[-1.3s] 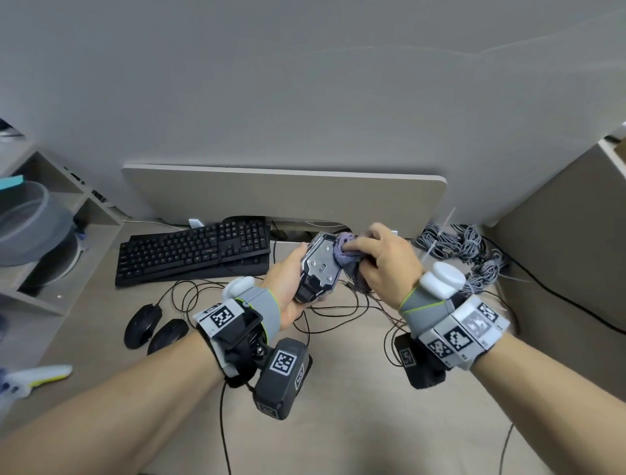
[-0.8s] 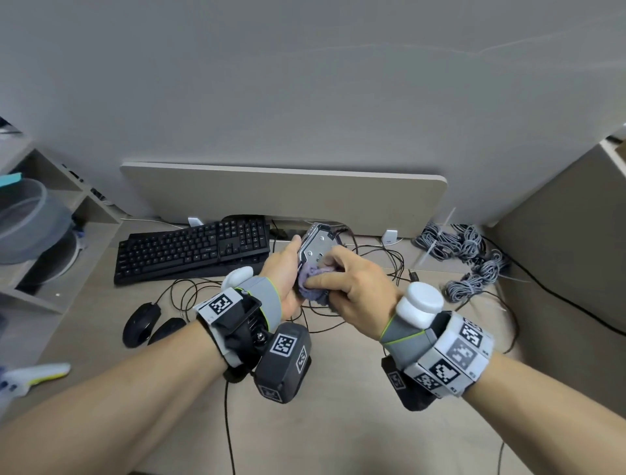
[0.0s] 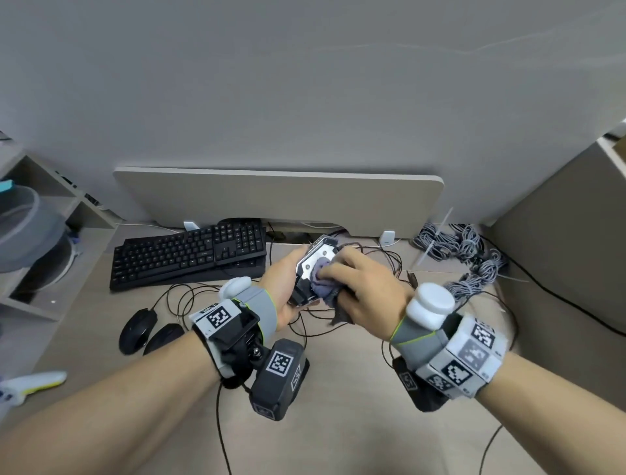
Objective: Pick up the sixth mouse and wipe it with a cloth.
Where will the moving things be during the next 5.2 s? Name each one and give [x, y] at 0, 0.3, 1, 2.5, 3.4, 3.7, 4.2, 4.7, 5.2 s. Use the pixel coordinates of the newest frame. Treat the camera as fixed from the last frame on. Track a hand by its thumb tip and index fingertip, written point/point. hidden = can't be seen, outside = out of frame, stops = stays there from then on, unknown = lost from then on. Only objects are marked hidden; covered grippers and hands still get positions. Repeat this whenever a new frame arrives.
purple-gray cloth: [328, 284] [330, 278] [349, 265] [334, 280] [339, 255] [334, 259] [338, 256] [342, 255] [321, 285]
left hand: [313, 248]/[328, 258] [311, 244]/[324, 257] [300, 231]/[320, 257] [312, 239]/[317, 255] [305, 249]/[317, 262] [308, 253]/[319, 265] [304, 253]/[314, 267] [307, 257]/[317, 270] [298, 251]/[313, 263]
right hand: [336, 290]/[319, 282] [332, 275]/[319, 270] [364, 275]/[347, 259] [347, 284]/[329, 278] [350, 261]/[334, 256] [344, 271]/[327, 265] [348, 264]/[333, 257] [350, 263]/[339, 254] [333, 289]/[320, 280]

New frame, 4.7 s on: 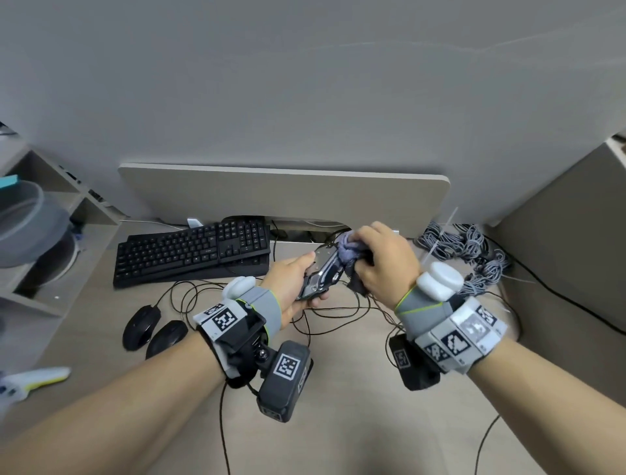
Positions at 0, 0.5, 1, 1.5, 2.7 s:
black and silver wired mouse: [322, 272] [313, 263] [309, 266] [319, 284] [367, 350]
purple-gray cloth: [350, 253] [329, 283] [324, 281] [326, 261] [387, 331]
left hand: [313, 255]/[323, 268] [305, 248]/[320, 260] [304, 251]/[316, 263] [321, 261]/[326, 270] [367, 323]/[364, 328]
right hand: [358, 261]/[347, 252] [341, 286]/[327, 277] [335, 290]/[321, 280] [341, 274]/[324, 263] [400, 333]/[385, 318]

